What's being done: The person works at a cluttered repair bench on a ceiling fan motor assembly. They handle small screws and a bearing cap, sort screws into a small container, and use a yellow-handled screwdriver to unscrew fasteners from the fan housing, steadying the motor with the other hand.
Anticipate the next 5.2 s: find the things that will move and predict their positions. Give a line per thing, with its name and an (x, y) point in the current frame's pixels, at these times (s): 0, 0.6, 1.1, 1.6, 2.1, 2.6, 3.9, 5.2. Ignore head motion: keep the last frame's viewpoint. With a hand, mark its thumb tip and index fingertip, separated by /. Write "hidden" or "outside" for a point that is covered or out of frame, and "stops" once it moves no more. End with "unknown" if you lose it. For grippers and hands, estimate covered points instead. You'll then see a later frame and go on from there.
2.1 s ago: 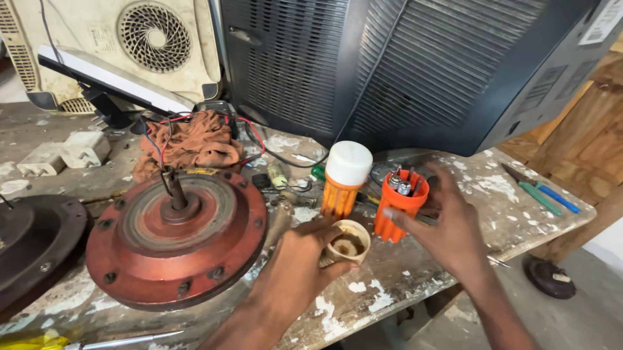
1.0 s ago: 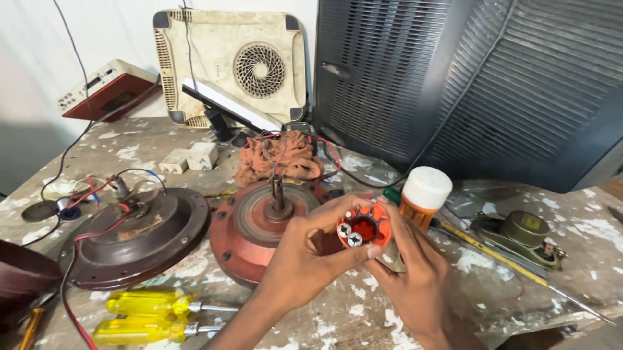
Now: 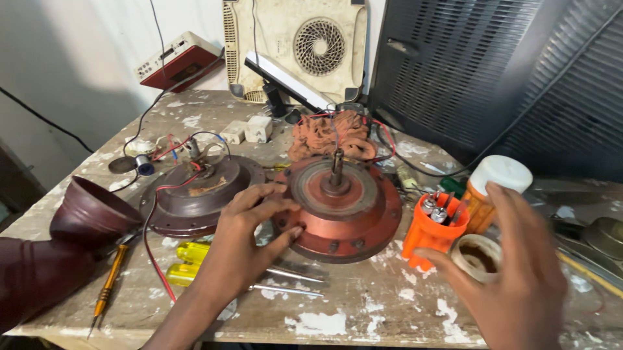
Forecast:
yellow-handled screwdriver: (209, 257) (206, 266) (224, 258) (288, 207) (286, 195) (367, 152) (369, 155) (241, 210)
left hand: (296, 232)/(293, 205) (216, 283)/(224, 254) (228, 273)/(237, 261) (275, 181)/(276, 208) (272, 140)/(257, 159) (328, 86)/(317, 43) (329, 175)/(329, 150) (194, 159)/(240, 155)
right hand: (434, 256)/(500, 198) (340, 285)/(319, 264) (328, 256)/(322, 245) (399, 211)/(377, 192) (368, 230)/(363, 220) (376, 190)/(366, 183) (372, 195)/(356, 190) (290, 234)/(291, 248)

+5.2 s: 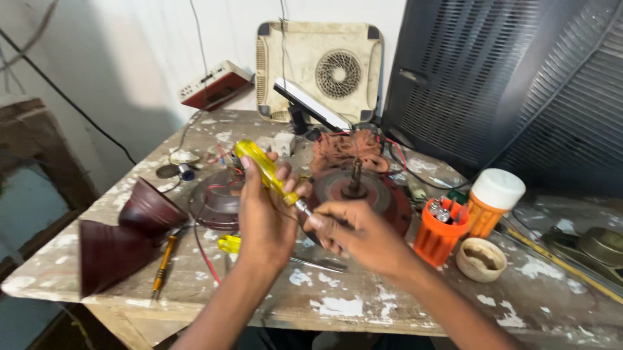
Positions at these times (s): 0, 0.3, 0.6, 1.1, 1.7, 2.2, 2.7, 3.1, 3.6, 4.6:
open orange bit holder: (440, 231) (440, 231) (440, 231) (440, 231) (440, 231) (440, 230) (540, 223) (579, 243) (564, 254) (553, 237)
yellow-handled screwdriver: (282, 190) (268, 189) (279, 205) (234, 249) (254, 262) (243, 258) stops
left hand: (240, 158)/(274, 156) (220, 161)/(264, 166) (262, 165)/(275, 172) (204, 256)/(214, 232) (208, 284)/(222, 259) (315, 258)/(313, 232) (405, 236)/(400, 218) (397, 234)/(397, 218) (395, 233)/(392, 217) (395, 230)/(390, 217)
right hand: (312, 222)/(311, 235) (307, 230)/(318, 257) (306, 255)/(306, 236) (302, 273)/(294, 256) (321, 288)/(309, 267) (430, 249)/(464, 199) (514, 229)/(547, 188) (553, 257)/outside (550, 266)/(578, 224) (546, 243)/(613, 215)

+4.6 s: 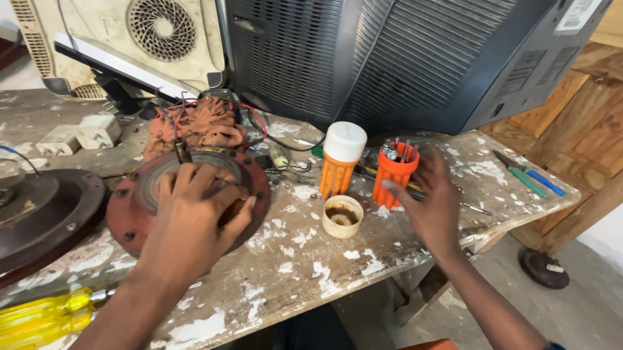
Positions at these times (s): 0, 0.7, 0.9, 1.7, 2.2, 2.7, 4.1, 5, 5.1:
long green-handled screwdriver with yellow shaft: (404, 184) (436, 172) (466, 159) (198, 100) (24, 168) (38, 102) (13, 70) (368, 75) (396, 30)
left hand: (249, 210)/(241, 196) (243, 212)/(237, 195) (241, 214)/(235, 198) (189, 125)/(229, 106) (17, 125)/(46, 148) (30, 74)/(81, 119) outside/(25, 74) (154, 150)/(158, 131) (169, 152)/(169, 148)
right hand: (390, 182)/(431, 145) (462, 183)/(456, 177) (500, 185)/(498, 174) (297, 218)/(281, 239) (222, 252)/(195, 244) (233, 166)/(222, 163) (276, 124)/(235, 150) (452, 91)/(437, 94) (460, 87)/(447, 91)

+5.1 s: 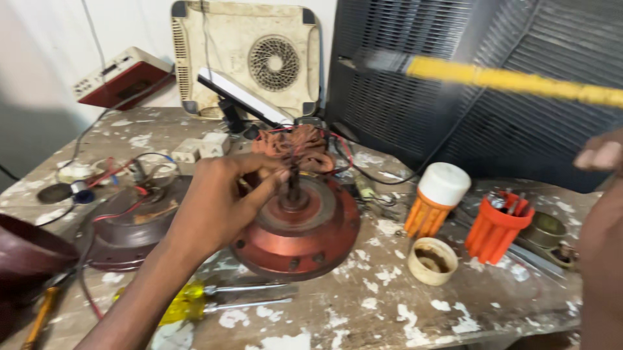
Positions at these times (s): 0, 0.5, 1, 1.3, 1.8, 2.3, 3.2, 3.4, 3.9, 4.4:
long green-handled screwdriver with yellow shaft: (535, 85) (386, 189) (357, 182) (349, 175) (355, 190) (352, 194) (309, 170) stops
dark maroon fan motor with wires: (141, 216) (141, 216) (141, 216) (141, 216) (141, 216) (141, 216) (157, 207) (159, 209) (126, 193) (113, 125)
left hand: (280, 181)/(279, 176) (303, 194)/(278, 197) (302, 197)/(282, 182) (299, 198)/(283, 189) (295, 189)/(289, 193) (248, 190)/(247, 166) (173, 229)/(104, 186) (171, 225)/(117, 184) (151, 202)/(107, 172) (142, 125)/(103, 109)
right hand: (613, 149)/(590, 150) (389, 195)/(390, 184) (367, 194)/(363, 178) (375, 217)/(351, 195) (391, 228)/(370, 221) (372, 213)/(363, 204) (139, 187)/(147, 179) (138, 171)/(148, 176) (130, 145)/(142, 142) (113, 83)/(121, 95)

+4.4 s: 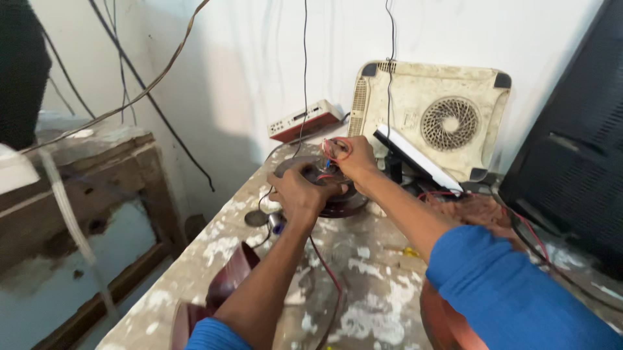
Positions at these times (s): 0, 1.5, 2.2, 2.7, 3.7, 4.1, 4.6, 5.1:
yellow-handled screwdriver: outside outside outside outside outside outside (319, 336) (303, 236)
yellow-handled screwdriver: outside outside outside outside outside outside (447, 349) outside
dark maroon fan motor with wires: (324, 185) (308, 177) (310, 182) stops
copper-red fan motor: (448, 316) (448, 316) (500, 344) (505, 340) outside stops
left hand: (344, 188)/(314, 166) (324, 190)/(284, 164) (584, 328)/(559, 290) (565, 302)/(543, 313) (422, 323)/(419, 294) outside (298, 297)/(318, 273) (269, 195)/(267, 207)
right hand: (324, 143)/(325, 153) (331, 157)/(333, 140) outside outside/(582, 338) outside outside outside/(456, 346) outside

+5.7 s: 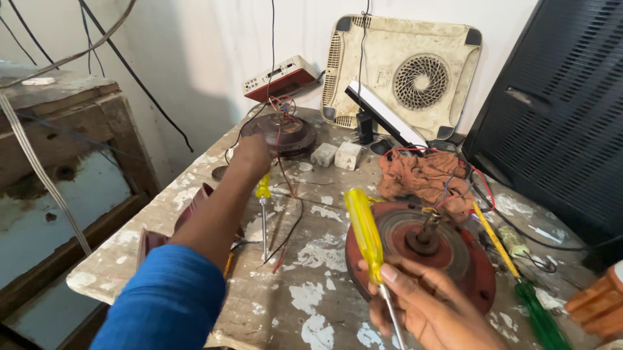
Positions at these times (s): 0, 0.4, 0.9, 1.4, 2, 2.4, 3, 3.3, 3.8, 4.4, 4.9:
yellow-handled screwdriver: (264, 194) (263, 208) stops
yellow-handled screwdriver: (375, 262) (394, 260) outside (606, 237) outside (581, 233) (601, 248) outside (606, 235) (582, 230) (568, 225)
copper-red fan motor: (421, 261) (421, 261) (421, 261) (421, 268) (413, 263) (411, 270) (406, 268) stops
left hand: (272, 153)/(264, 151) (266, 172)/(261, 164) (409, 224)/(404, 207) (438, 225)/(427, 238) (422, 223)/(413, 235) (425, 230)/(404, 234) (424, 234)/(407, 232) (423, 234)/(409, 230) stops
right hand: (393, 275)/(368, 272) (403, 276)/(376, 267) outside (593, 228)/(579, 230) (574, 225)/(592, 188) (531, 224)/(547, 176) (541, 244)/(536, 191) (563, 216)/(558, 216) (546, 191)/(539, 207) (529, 187)/(522, 198) (510, 180)/(511, 199)

